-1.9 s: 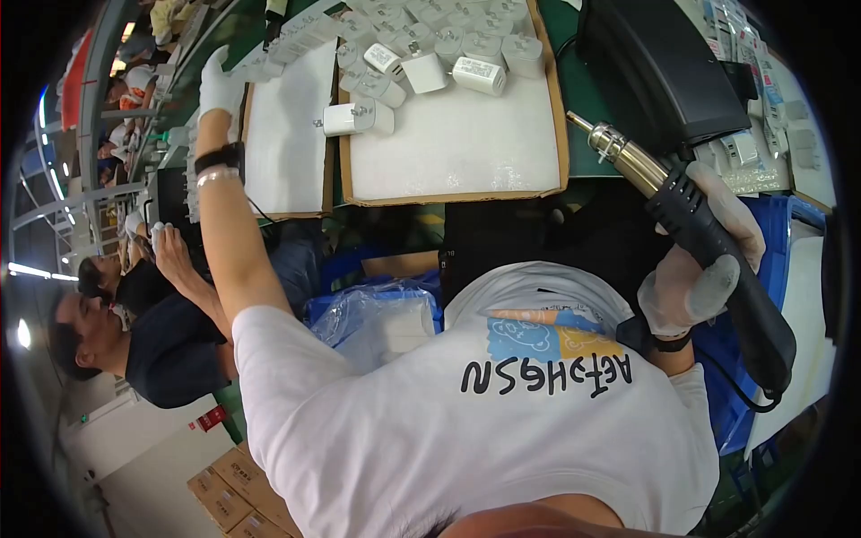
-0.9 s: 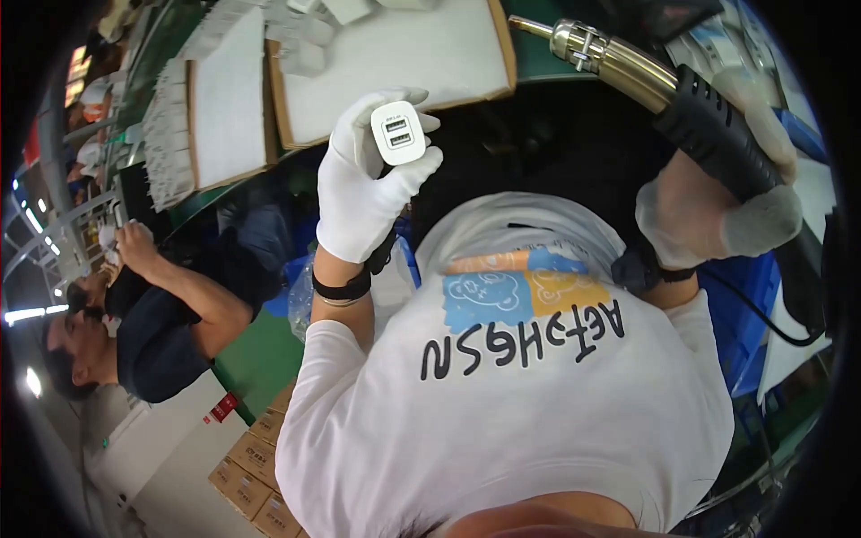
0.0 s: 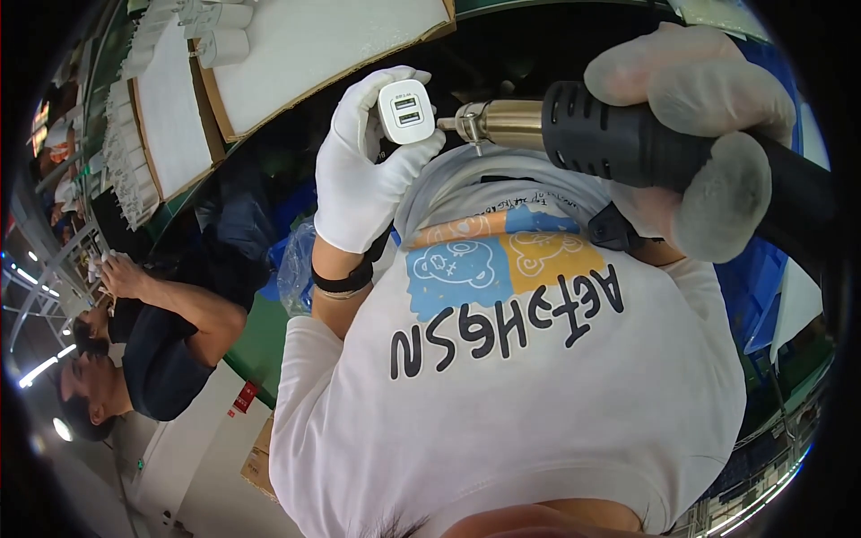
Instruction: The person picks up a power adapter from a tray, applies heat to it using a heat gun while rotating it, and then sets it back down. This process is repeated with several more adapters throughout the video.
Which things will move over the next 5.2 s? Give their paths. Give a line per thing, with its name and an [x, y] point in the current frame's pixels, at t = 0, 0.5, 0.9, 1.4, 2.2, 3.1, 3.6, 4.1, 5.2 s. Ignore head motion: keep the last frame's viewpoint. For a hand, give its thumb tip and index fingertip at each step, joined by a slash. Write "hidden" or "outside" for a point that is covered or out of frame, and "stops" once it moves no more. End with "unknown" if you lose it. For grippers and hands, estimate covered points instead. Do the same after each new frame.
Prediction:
black heat gun with metal nozzle: [632, 141] [634, 121] [631, 111] [641, 99] [634, 112] [623, 107] [615, 136] [598, 140] [617, 111]
white USB power adapter: [406, 112] [408, 116] [407, 117] [410, 118] [393, 107] [397, 107] [393, 109] stops
left hand: [439, 144]/[407, 73] [440, 147]/[412, 75] [440, 148]/[411, 77] [444, 150]/[414, 77] [436, 133]/[389, 69] [440, 132]/[388, 74] [442, 127]/[397, 77] [443, 125]/[394, 85] [442, 118]/[388, 85]
right hand: [681, 185]/[677, 44] [655, 146]/[665, 28] [650, 133]/[665, 31] [647, 128]/[675, 43] [630, 131]/[666, 59] [631, 156]/[648, 54] [638, 176]/[640, 44] [623, 186]/[637, 73] [656, 132]/[647, 45]

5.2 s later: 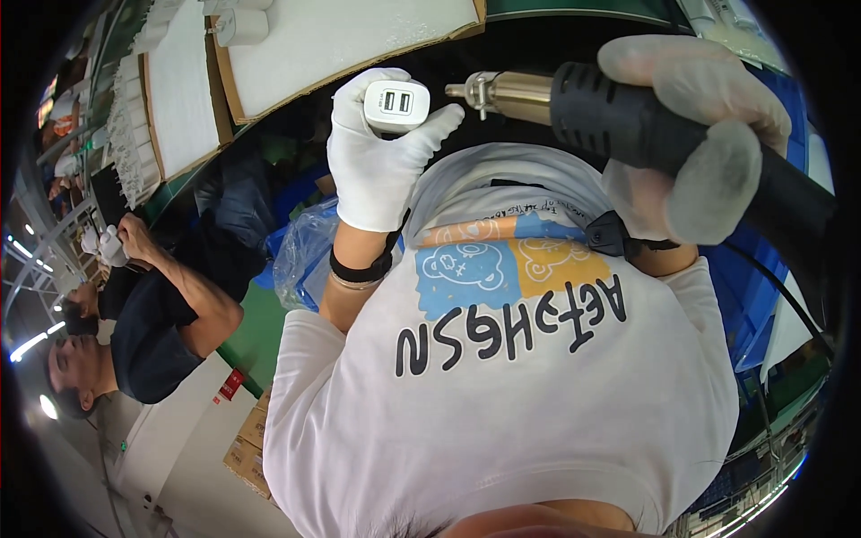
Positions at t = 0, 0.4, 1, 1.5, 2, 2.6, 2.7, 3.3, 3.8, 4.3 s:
black heat gun with metal nozzle: [639, 126] [613, 141] [663, 105] [658, 119] [640, 123] [693, 124] [663, 141] [735, 65] [714, 62] [717, 73]
white USB power adapter: [397, 104] [398, 103] [386, 96] [394, 96] [392, 88] [357, 76] [363, 76] [262, 92] [141, 79] [155, 44]
left hand: [455, 118]/[404, 80] [449, 112]/[402, 71] [419, 100]/[398, 64] [321, 86]/[407, 56] [321, 85]/[409, 58] [401, 102]/[302, 45] [408, 101]/[294, 44] [301, 105]/[226, 73] [146, 66]/[133, 61] [149, 55]/[143, 46]
right hand: [675, 150]/[672, 67] [643, 205]/[648, 93] [687, 106]/[712, 48] [722, 158]/[735, 92] [731, 182]/[714, 70] [762, 175]/[760, 67] [728, 221]/[727, 79] unknown

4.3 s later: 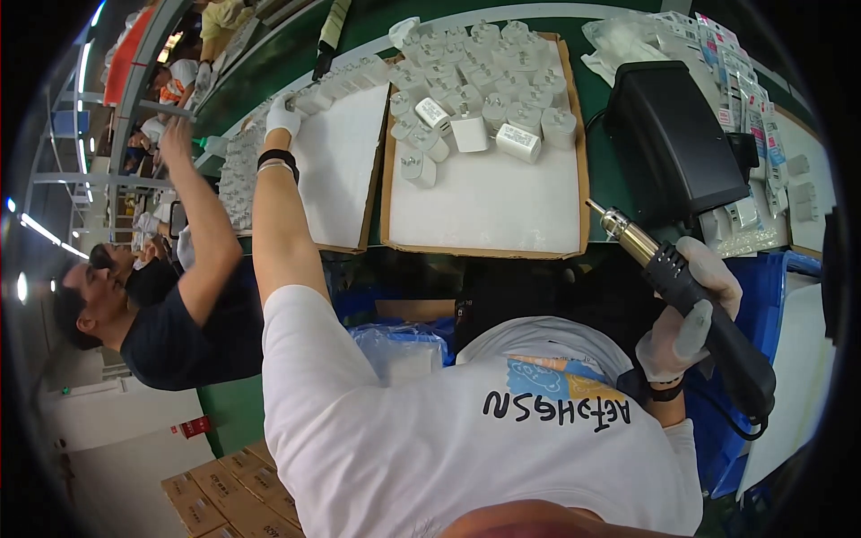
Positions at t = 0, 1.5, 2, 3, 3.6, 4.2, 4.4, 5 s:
black heat gun with metal nozzle: [686, 291] [698, 316] [681, 295] [652, 331] [634, 329] [631, 330] [631, 322] [625, 324]
white USB power adapter: [418, 168] [429, 192] [439, 198] [484, 267] [490, 272] [487, 278] [486, 283] [488, 285]
left hand: [295, 108]/[292, 94] [415, 188]/[414, 170] [426, 203]/[441, 178] [518, 282]/[498, 244] [519, 286]/[501, 251] [505, 298]/[501, 254] [502, 297]/[502, 258] [503, 299]/[505, 263]
right hand: [701, 313]/[702, 269] [707, 335]/[706, 287] [706, 325]/[697, 275] [704, 384]/[687, 305] [672, 368]/[663, 293] [685, 361]/[667, 296] [679, 363]/[666, 293] [657, 366]/[652, 299]

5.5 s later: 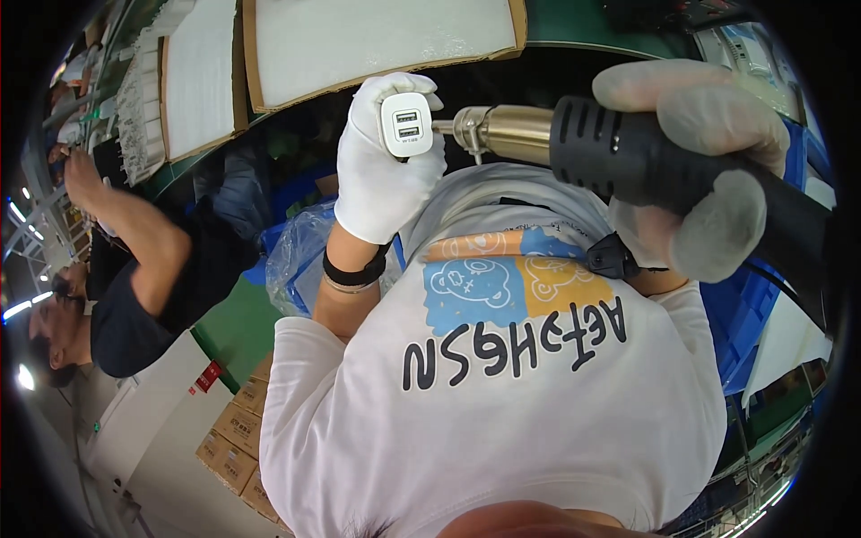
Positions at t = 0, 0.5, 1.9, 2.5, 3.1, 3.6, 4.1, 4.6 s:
black heat gun with metal nozzle: [635, 159] [630, 153] [631, 166] [622, 176] [619, 163] [609, 156] [642, 151] [632, 146]
white USB power adapter: [406, 124] [410, 123] [422, 114] [395, 115] [401, 117] [404, 116] [394, 114] [390, 110]
left hand: [431, 141]/[417, 90] [436, 134]/[421, 85] [443, 134]/[417, 75] [434, 117]/[412, 80] [433, 117]/[416, 85] [436, 117]/[420, 84] [434, 114]/[408, 78] [429, 112]/[395, 74]
right hand: [722, 242]/[694, 103] [718, 214]/[687, 97] [702, 226]/[685, 104] [682, 259]/[682, 122] [625, 241]/[667, 112] [638, 256]/[673, 126] [704, 235]/[687, 112] [646, 250]/[671, 115]

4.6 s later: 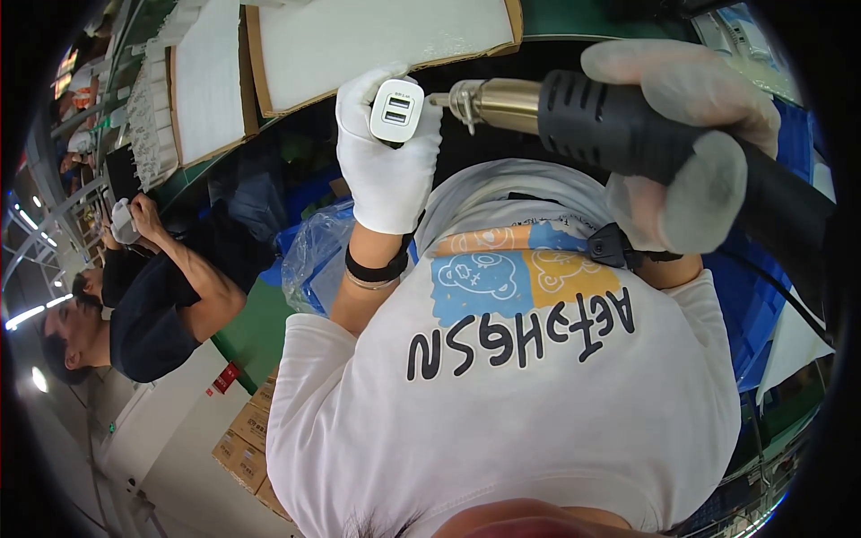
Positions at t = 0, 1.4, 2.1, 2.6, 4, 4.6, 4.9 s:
black heat gun with metal nozzle: [627, 132] [625, 136] [618, 143] [667, 107] [696, 102] [732, 112] [722, 130]
white USB power adapter: [396, 110] [394, 106] [397, 96] [371, 93] hidden hidden hidden
left hand: [435, 111]/[398, 75] [426, 111]/[391, 70] [331, 82]/[417, 54] [408, 99]/[340, 58] outside outside [304, 4]/[279, 0]
right hand: [647, 237]/[665, 98] [710, 195]/[685, 81] [740, 215]/[666, 87] [746, 157]/[688, 58] [736, 126]/[702, 71] [776, 148]/[737, 72] [766, 167]/[735, 96]

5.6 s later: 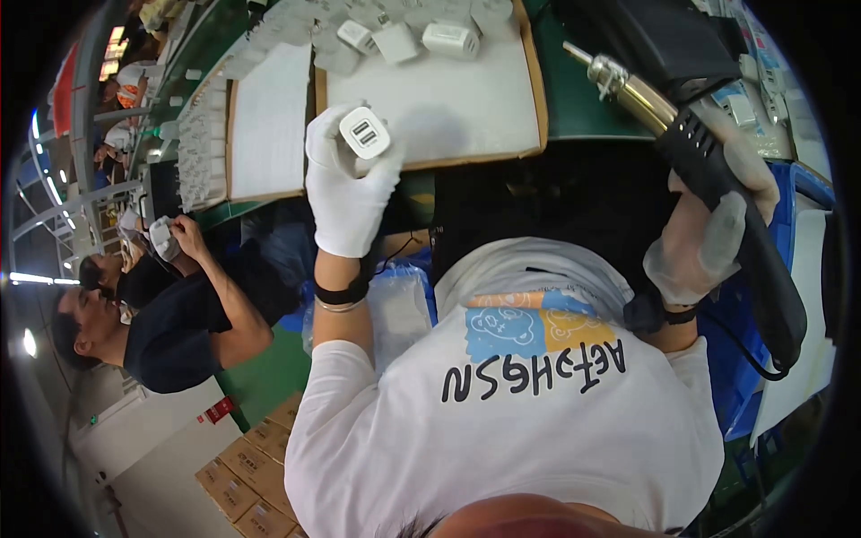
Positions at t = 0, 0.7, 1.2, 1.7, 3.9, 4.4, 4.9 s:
black heat gun with metal nozzle: [706, 172] [630, 248] [633, 248] [687, 216] hidden hidden [686, 536]
white USB power adapter: [365, 133] [451, 189] [465, 197] [444, 194] [428, 144] [410, 159] [433, 116]
left hand: [406, 150]/[365, 110] [474, 215]/[451, 166] [488, 226]/[470, 175] [484, 217]/[445, 169] [473, 166]/[418, 132] [457, 169]/[410, 134] [473, 133]/[420, 89]
right hand: [729, 203]/[725, 149] [662, 267]/[668, 200] [643, 275]/[660, 215] [745, 232]/[704, 178] unknown

